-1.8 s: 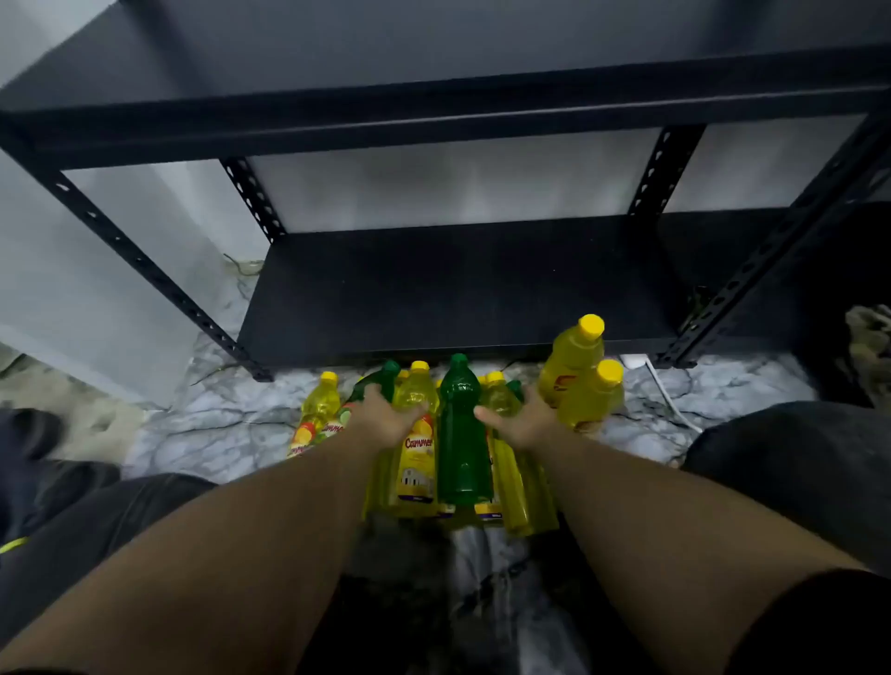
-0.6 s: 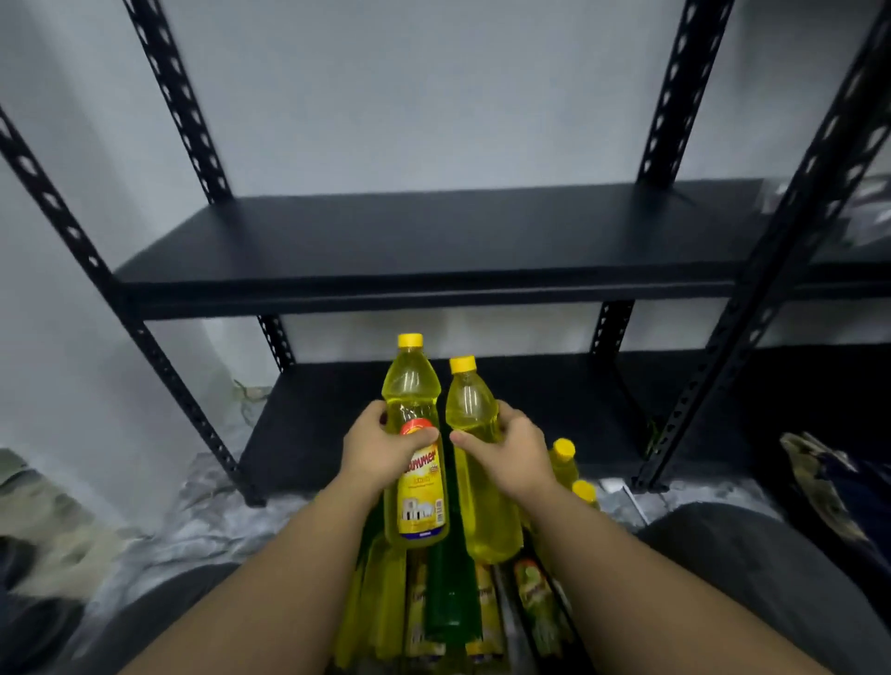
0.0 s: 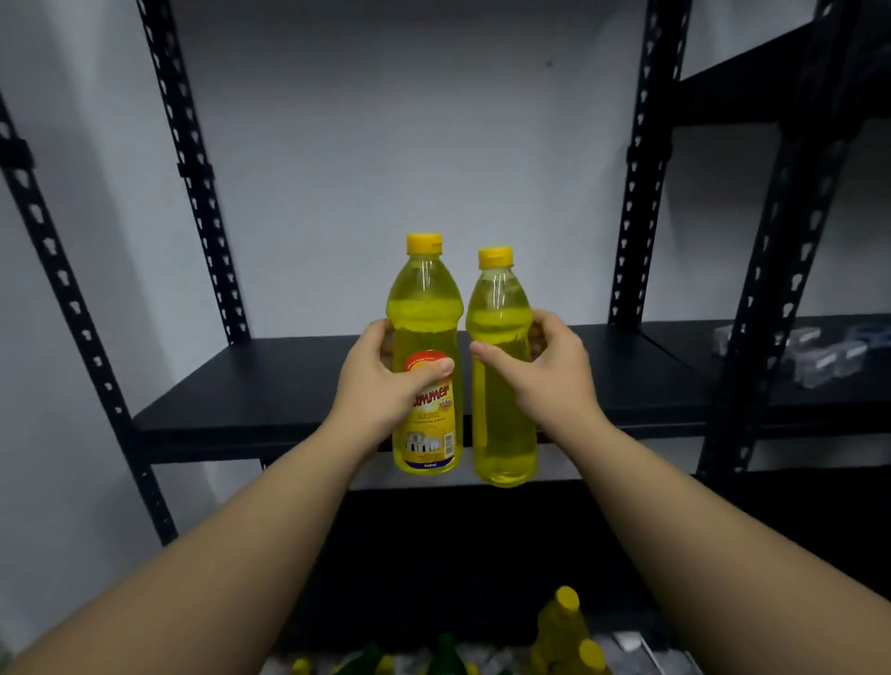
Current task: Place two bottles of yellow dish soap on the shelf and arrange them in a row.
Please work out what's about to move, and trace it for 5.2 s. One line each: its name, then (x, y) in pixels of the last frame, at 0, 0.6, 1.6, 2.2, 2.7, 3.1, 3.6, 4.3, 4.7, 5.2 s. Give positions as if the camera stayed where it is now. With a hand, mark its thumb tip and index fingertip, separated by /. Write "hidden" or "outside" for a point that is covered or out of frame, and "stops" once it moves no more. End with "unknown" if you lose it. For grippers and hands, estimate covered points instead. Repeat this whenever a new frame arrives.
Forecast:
yellow dish soap bottle: (426, 359) (433, 318) (435, 319) (432, 313) stops
yellow dish soap bottle: (501, 369) (487, 317) (491, 315) (491, 312) (564, 312) (613, 311) (616, 294) (603, 278) stops
left hand: (449, 356)/(416, 323) (446, 312)/(424, 289) (441, 322)/(422, 321) (440, 324)/(403, 317) (501, 387)/(475, 352) (555, 386)/(522, 367) (558, 385)/(523, 365) (559, 386)/(524, 365) (558, 385)/(525, 365) (527, 394)/(514, 395)
right hand: (473, 343)/(500, 320) (476, 293)/(492, 277) (473, 358)/(510, 340) (465, 370)/(506, 338) (535, 376)/(575, 346) (583, 375)/(630, 357) (589, 351)/(631, 341) (580, 327)/(615, 324) (574, 340)/(612, 331) (561, 393)/(588, 384)

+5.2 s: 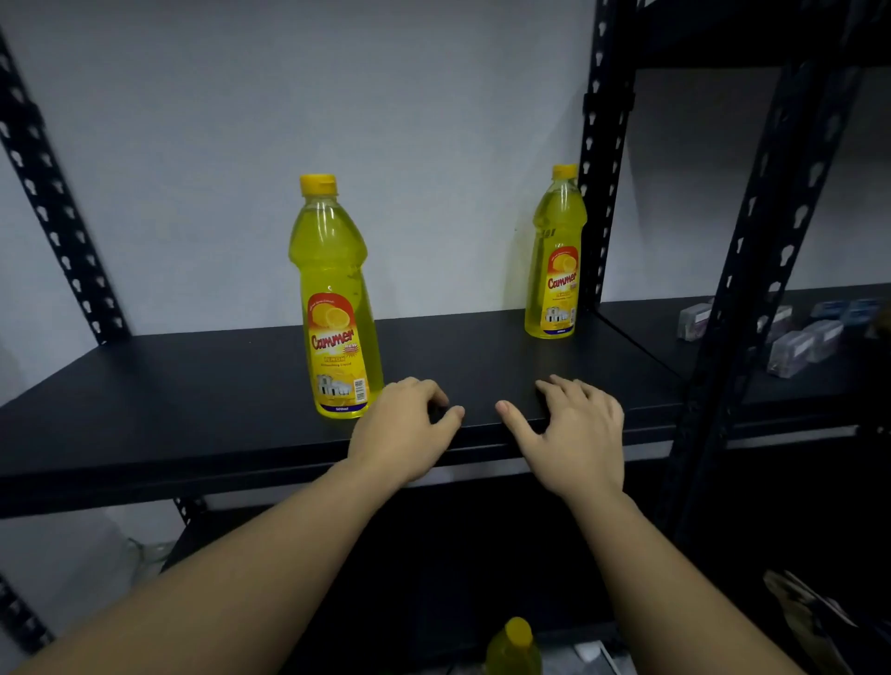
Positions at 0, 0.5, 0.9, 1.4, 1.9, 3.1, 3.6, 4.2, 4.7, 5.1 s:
yellow dish soap bottle: (334, 299) (336, 300) (393, 292) (497, 267) (506, 256) stops
yellow dish soap bottle: (514, 651) (514, 651) (514, 651) (514, 651) (514, 651) (514, 651) outside (496, 658) (430, 525) (362, 309)
yellow dish soap bottle: hidden hidden hidden hidden hidden outside outside outside (559, 637) (477, 294)
left hand: (463, 405)/(448, 405) (357, 391)/(312, 345) (413, 373)/(374, 330) (508, 339)/(470, 305) (515, 323)/(477, 291) (512, 628)/(501, 576) (527, 667)/(518, 630) (503, 619)/(493, 602) (423, 406)/(416, 395) (339, 141)/(351, 154)
right hand: (505, 401)/(540, 385) (507, 424)/(547, 393) (526, 421)/(570, 398) (536, 415)/(573, 398) (532, 415)/(567, 399) (510, 651)/(539, 603) outside (552, 648)/(567, 639) (523, 415)/(545, 424) (470, 87)/(485, 135)

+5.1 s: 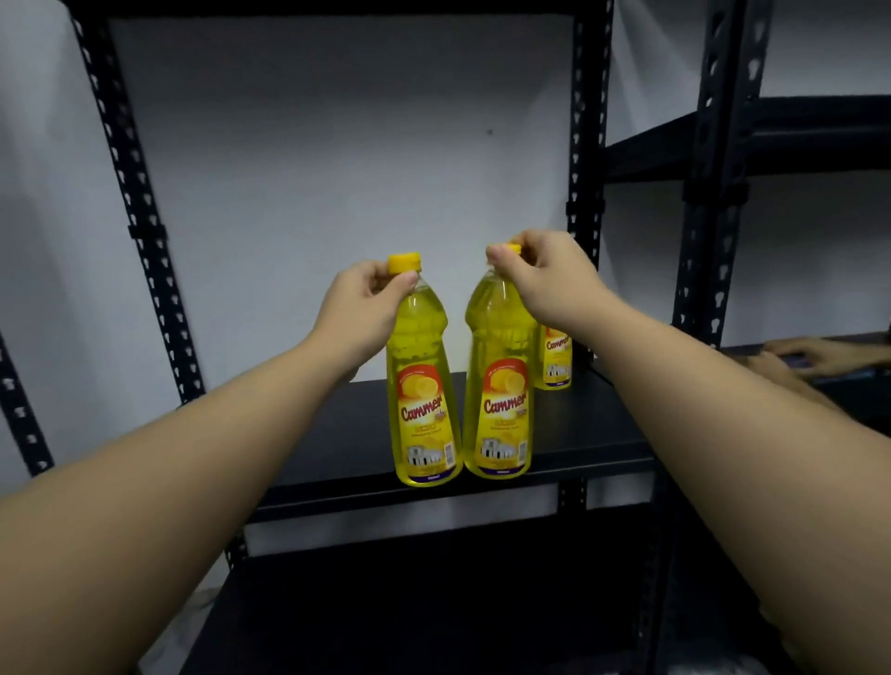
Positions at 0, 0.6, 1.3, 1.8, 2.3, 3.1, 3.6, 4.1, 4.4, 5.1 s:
yellow dish soap bottle: (419, 373) (412, 379) (409, 369) (410, 366) (410, 366) (410, 366) (410, 366) (409, 365) (434, 362) (523, 342)
yellow dish soap bottle: (500, 365) (468, 370) (468, 367) (487, 364) (569, 354) (567, 335) stops
left hand: (411, 273)/(416, 278) (406, 295)/(405, 295) (425, 392)/(404, 378) (466, 423)/(446, 401) (526, 439)/(506, 416) (526, 439)/(514, 420) (522, 442)/(510, 419) (420, 421)/(382, 385) (447, 419)/(419, 380) (542, 402)/(507, 364)
right hand: (490, 245)/(498, 266) (453, 278)/(455, 285) (454, 403)/(489, 365) (469, 426)/(509, 383) (551, 416)/(590, 377) (555, 388)/(584, 372) (550, 396)/(589, 383) (555, 437)/(582, 422) (554, 447)/(586, 431) (556, 450)/(585, 433)

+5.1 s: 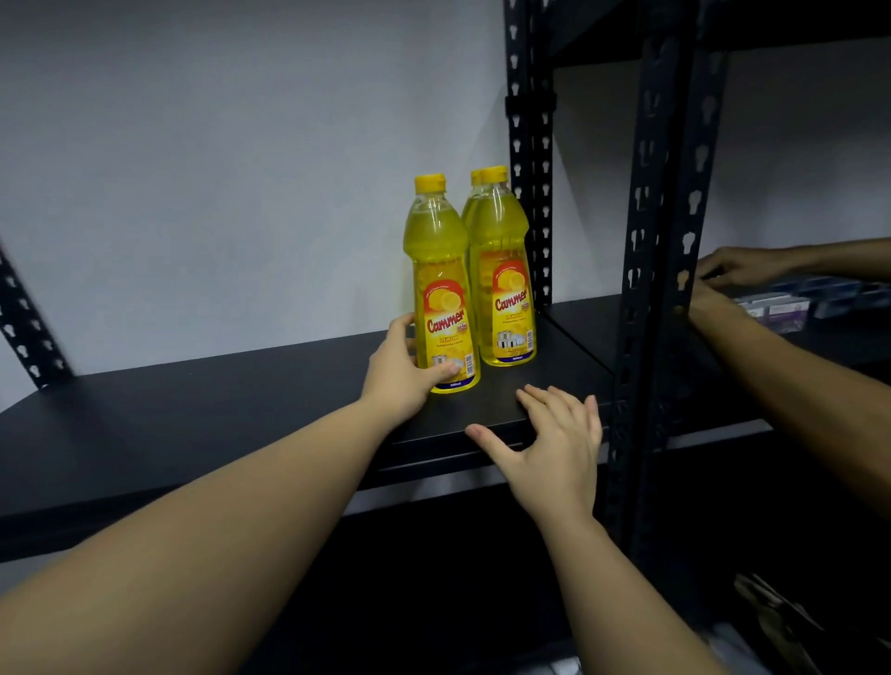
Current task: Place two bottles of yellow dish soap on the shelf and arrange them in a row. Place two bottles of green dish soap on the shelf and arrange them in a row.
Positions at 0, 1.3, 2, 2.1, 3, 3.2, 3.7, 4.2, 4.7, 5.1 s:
green dish soap bottle: hidden outside outside outside outside outside outside (124, 427) (209, 353) (237, 336)
green dish soap bottle: hidden outside outside outside outside outside (316, 650) (289, 393) (332, 327) (331, 324)
left hand: (462, 362)/(421, 315) (386, 480)/(374, 435) outside outside outside outside (252, 647)/(145, 592) (235, 407)/(135, 341) (267, 351)/(208, 291) (273, 347)/(228, 314)
right hand: (474, 426)/(520, 399) (437, 488)/(473, 444) outside outside outside outside (296, 614)/(374, 530) (275, 366)/(329, 316) (311, 308)/(367, 272) (309, 347)/(384, 305)

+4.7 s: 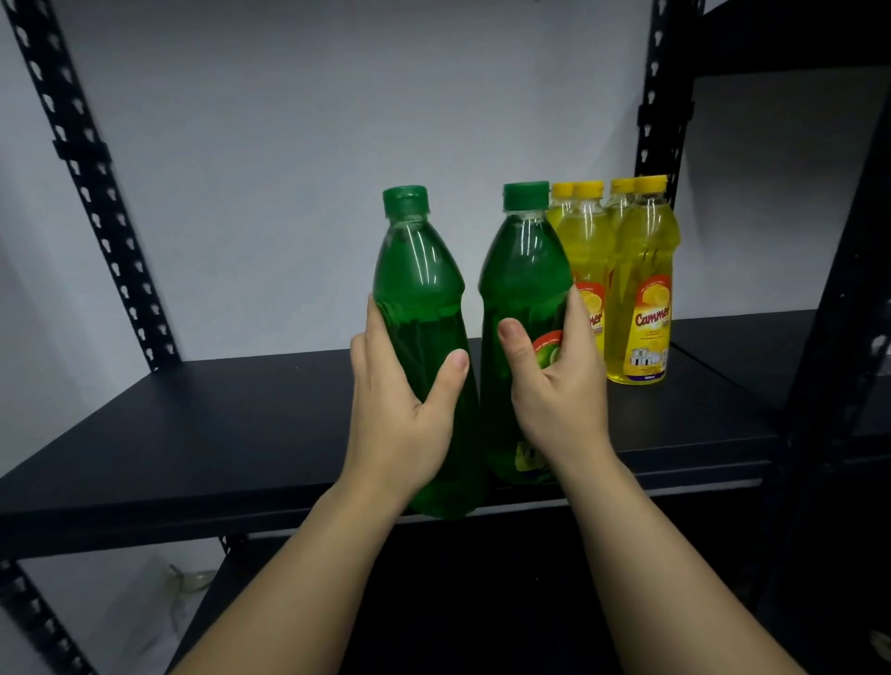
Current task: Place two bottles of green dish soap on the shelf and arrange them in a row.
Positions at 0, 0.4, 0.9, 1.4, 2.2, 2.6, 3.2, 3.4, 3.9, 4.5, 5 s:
green dish soap bottle: (426, 353) (431, 337) (433, 331) (438, 323) (424, 306) (424, 306) (424, 306) (424, 306) (424, 306) (454, 310) (515, 314)
green dish soap bottle: (526, 334) (520, 331) (519, 332) (521, 326) (519, 314) (507, 299) (495, 278) (494, 277) (498, 284) stops
left hand: (455, 355)/(396, 288) (451, 350)/(390, 313) (460, 391)/(412, 372) (461, 402)/(409, 365) (545, 421)/(489, 365) (535, 390)/(490, 362) (515, 355)/(479, 346) (514, 353)/(477, 344) (467, 423)/(442, 414) (479, 396)/(437, 359) (448, 407)/(442, 391)
right hand: (510, 313)/(545, 278) (496, 353)/(555, 314) (495, 392)/(551, 351) (498, 427)/(554, 365) (546, 422)/(586, 391) (570, 443)/(591, 417) (574, 441)/(589, 415) (573, 441)/(588, 416) (569, 443)/(589, 423) (562, 417)/(587, 407) (468, 387)/(540, 345)

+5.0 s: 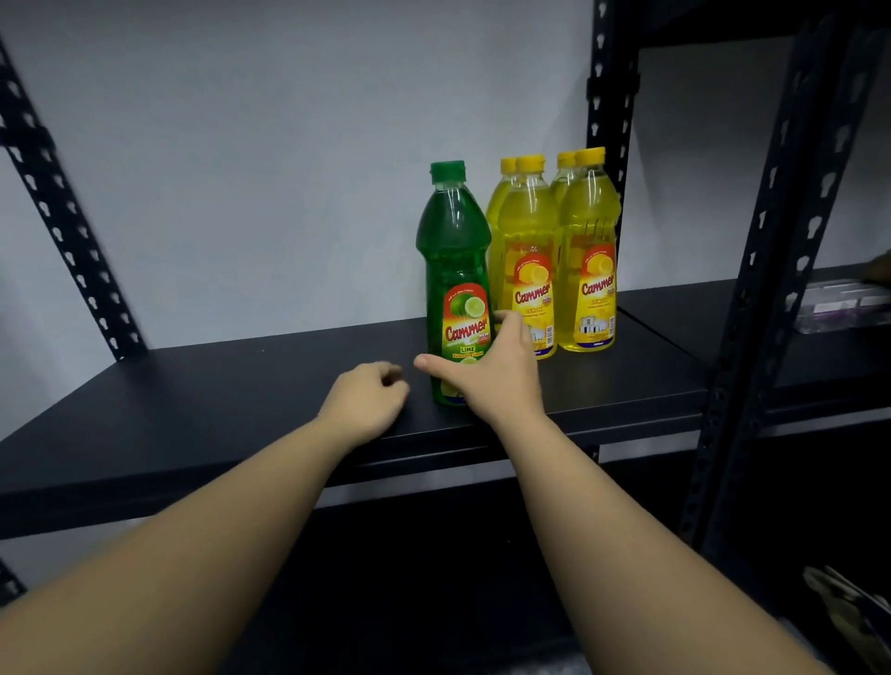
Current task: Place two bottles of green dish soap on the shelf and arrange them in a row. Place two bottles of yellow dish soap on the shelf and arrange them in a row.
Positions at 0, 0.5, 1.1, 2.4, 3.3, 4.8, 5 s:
green dish soap bottle: (457, 285) (523, 281) (607, 267) (610, 274) stops
yellow dish soap bottle: hidden hidden hidden outside outside outside (235, 660)
yellow dish soap bottle: hidden hidden hidden outside outside outside (404, 549)
left hand: (404, 379)/(401, 365) (430, 395)/(403, 376) (430, 393)/(407, 378) (389, 629)/(355, 578) outside (386, 615)/(349, 564) (372, 482)/(342, 434)
right hand: (417, 357)/(488, 316) (488, 354)/(550, 322) (568, 336)/(627, 315) (430, 629)/(466, 582) outside (408, 587)/(458, 508) (402, 450)/(474, 364)

